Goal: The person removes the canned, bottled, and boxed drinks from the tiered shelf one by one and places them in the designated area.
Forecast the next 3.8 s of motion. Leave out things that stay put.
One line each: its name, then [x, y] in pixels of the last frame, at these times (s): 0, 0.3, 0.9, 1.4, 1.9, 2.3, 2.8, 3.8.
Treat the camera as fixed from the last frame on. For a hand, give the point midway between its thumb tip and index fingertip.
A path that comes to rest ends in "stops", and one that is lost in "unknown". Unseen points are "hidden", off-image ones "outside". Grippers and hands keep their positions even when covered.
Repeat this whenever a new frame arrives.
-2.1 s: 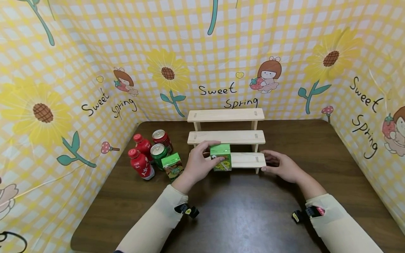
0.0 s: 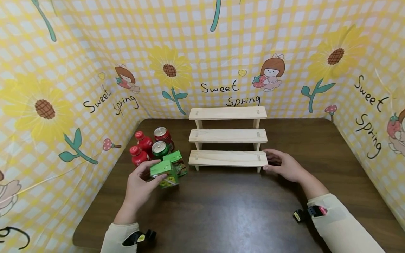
green juice carton: [165, 174] [160, 175] [149, 176] [149, 178] [149, 177] [150, 177] [149, 178] hidden
left hand: [157, 168] [151, 168] [140, 169] stops

